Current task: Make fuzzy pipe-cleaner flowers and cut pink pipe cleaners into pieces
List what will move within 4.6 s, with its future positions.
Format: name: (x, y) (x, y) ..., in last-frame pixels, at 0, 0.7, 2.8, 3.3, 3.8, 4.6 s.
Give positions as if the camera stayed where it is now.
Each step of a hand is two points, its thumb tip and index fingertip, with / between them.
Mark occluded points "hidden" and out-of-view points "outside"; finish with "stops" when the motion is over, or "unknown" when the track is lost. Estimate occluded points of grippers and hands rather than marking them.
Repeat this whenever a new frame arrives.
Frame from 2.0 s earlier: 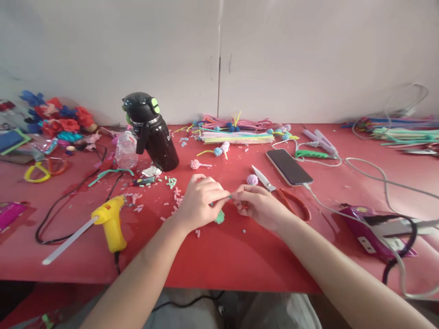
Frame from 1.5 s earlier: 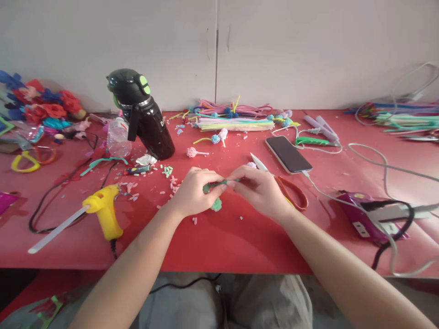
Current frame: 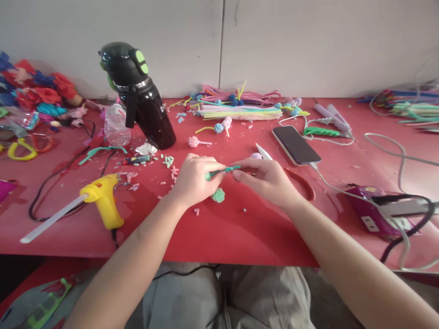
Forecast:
mint green pipe-cleaner flower: (217, 173) (215, 174) (211, 168) (208, 167) (205, 162) (237, 143)
long green pipe cleaner: hidden hidden (258, 75) (247, 76) (251, 96) (259, 150)
bundle of pastel pipe cleaners: (241, 112) (241, 112) (252, 95) (242, 99) (244, 125) (244, 125)
left hand: (223, 171)/(228, 173) (222, 171)/(227, 174) (215, 166)/(215, 174) (214, 165)/(215, 173) (214, 159)/(214, 164) (245, 149)/(243, 154)
right hand: (232, 172)/(229, 171) (227, 173)/(229, 174) (273, 64)/(264, 85) (251, 68)/(261, 92) unknown

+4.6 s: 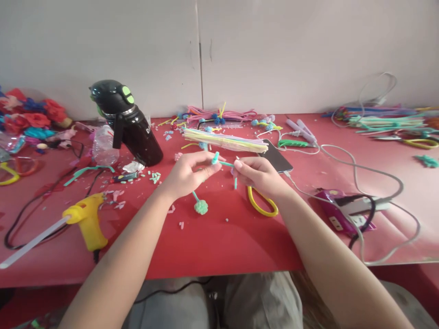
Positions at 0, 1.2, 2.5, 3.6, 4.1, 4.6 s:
mint green pipe-cleaner flower: (214, 161) (201, 172) (208, 170) (208, 193) (205, 175) (210, 183)
long green pipe cleaner: (233, 166) (249, 174) (261, 179) (242, 172) (227, 181) (234, 176)
left hand: (220, 166)/(220, 170) (205, 172)/(207, 175) (214, 170)/(212, 181) (211, 196)/(213, 203) (210, 178)/(211, 182) (214, 186)/(214, 190)
right hand: (233, 161)/(236, 179) (222, 176)/(218, 175) (214, 172)/(215, 178) (225, 185)/(218, 189) (220, 181)/(211, 185) (222, 178)/(222, 181)

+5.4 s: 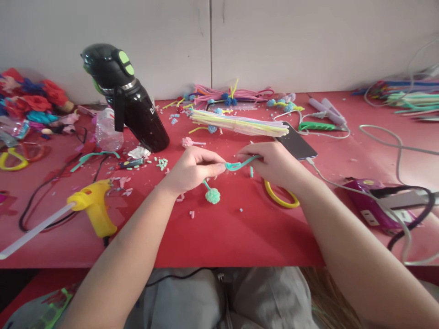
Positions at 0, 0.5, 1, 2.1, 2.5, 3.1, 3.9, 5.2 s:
mint green pipe-cleaner flower: (222, 165) (224, 164) (215, 166) (214, 163) (226, 178) (213, 166) (224, 169) (228, 178)
long green pipe cleaner: (252, 159) (263, 178) (243, 165) (230, 166) (252, 163) (243, 163) (239, 167) (242, 164)
left hand: (228, 169)/(228, 174) (228, 165)/(230, 170) (223, 168)/(224, 173) (224, 160)/(223, 165) (229, 180)/(227, 187) (231, 154)/(223, 164) (233, 167)/(225, 181) (233, 175)/(224, 186)
right hand: (250, 163)/(239, 164) (240, 174)/(252, 183) (232, 165)/(243, 177) (231, 168)/(235, 177) (235, 169)/(235, 174) (234, 162)/(229, 166) (239, 163)/(234, 171) (243, 163)/(240, 168)

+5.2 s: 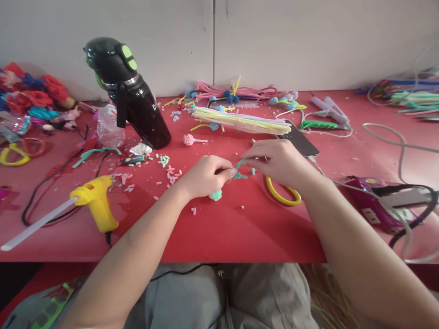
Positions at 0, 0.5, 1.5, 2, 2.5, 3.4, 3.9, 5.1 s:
mint green pipe-cleaner flower: (229, 175) (221, 153) (227, 174) (221, 153) (218, 162) (221, 154) (224, 158) (226, 128)
long green pipe cleaner: (244, 161) (234, 158) (238, 168) (233, 157) (237, 160) (241, 158) (235, 156) (238, 162)
left hand: (234, 171)/(225, 183) (227, 148)/(220, 165) (232, 172)/(221, 182) (225, 149)/(219, 165) (223, 160)/(216, 171) (224, 151)/(214, 165) (232, 157)/(224, 169) (229, 148)/(225, 142)
right hand: (245, 159)/(241, 165) (238, 164)/(233, 169) (241, 167)/(234, 171) (236, 161)/(231, 165) (240, 162)/(236, 165) (238, 162)/(230, 163) (241, 158)/(234, 163) (230, 150)/(231, 165)

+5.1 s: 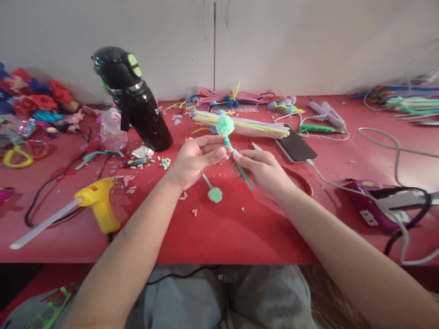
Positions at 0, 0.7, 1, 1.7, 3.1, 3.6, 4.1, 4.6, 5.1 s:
mint green pipe-cleaner flower: (226, 132) (222, 143) (224, 143) (215, 137) (179, 129) (169, 127) (195, 131) (205, 141) (208, 141)
long green pipe cleaner: (238, 164) (227, 178) (226, 177) (225, 171) (221, 157) (218, 155) (222, 160) (229, 155) (231, 156)
left hand: (229, 151)/(226, 145) (235, 153)/(225, 159) (239, 153)/(225, 161) (231, 145)/(221, 153) (195, 126)/(193, 139) (188, 121)/(185, 136) (212, 133)/(207, 143) (232, 146)/(221, 149) (235, 149)/(223, 155)
right hand: (230, 153)/(231, 167) (220, 165)/(229, 178) (220, 166)/(232, 180) (217, 167)/(225, 170) (234, 171)/(237, 177) (240, 169)/(247, 177) (235, 163)/(233, 156) (227, 159)/(230, 167) (230, 160)/(227, 164)

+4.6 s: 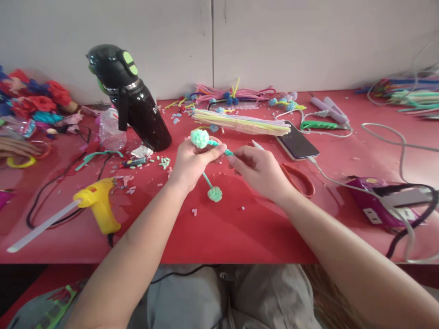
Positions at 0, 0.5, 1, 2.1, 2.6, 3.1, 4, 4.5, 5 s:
mint green pipe-cleaner flower: (204, 140) (207, 140) (207, 140) (217, 137) (216, 136) (220, 137) (214, 134) stops
long green pipe cleaner: (229, 154) (230, 154) (229, 152) (242, 173) (247, 178) (250, 183) (251, 176) (229, 162) (230, 158)
left hand: (231, 145)/(220, 148) (235, 147)/(222, 154) (233, 145)/(224, 151) (237, 148)/(220, 164) (237, 146)/(220, 162) (239, 147)/(223, 164) (234, 147)/(228, 155) (235, 153)/(224, 160) (237, 150)/(223, 163)
right hand: (227, 158)/(230, 166) (229, 158)/(227, 163) (231, 156)/(229, 162) (227, 156)/(234, 168) (228, 148)/(234, 168) (226, 154)/(235, 171) (230, 154)/(233, 164) (229, 164)/(231, 167) (233, 161)/(229, 165)

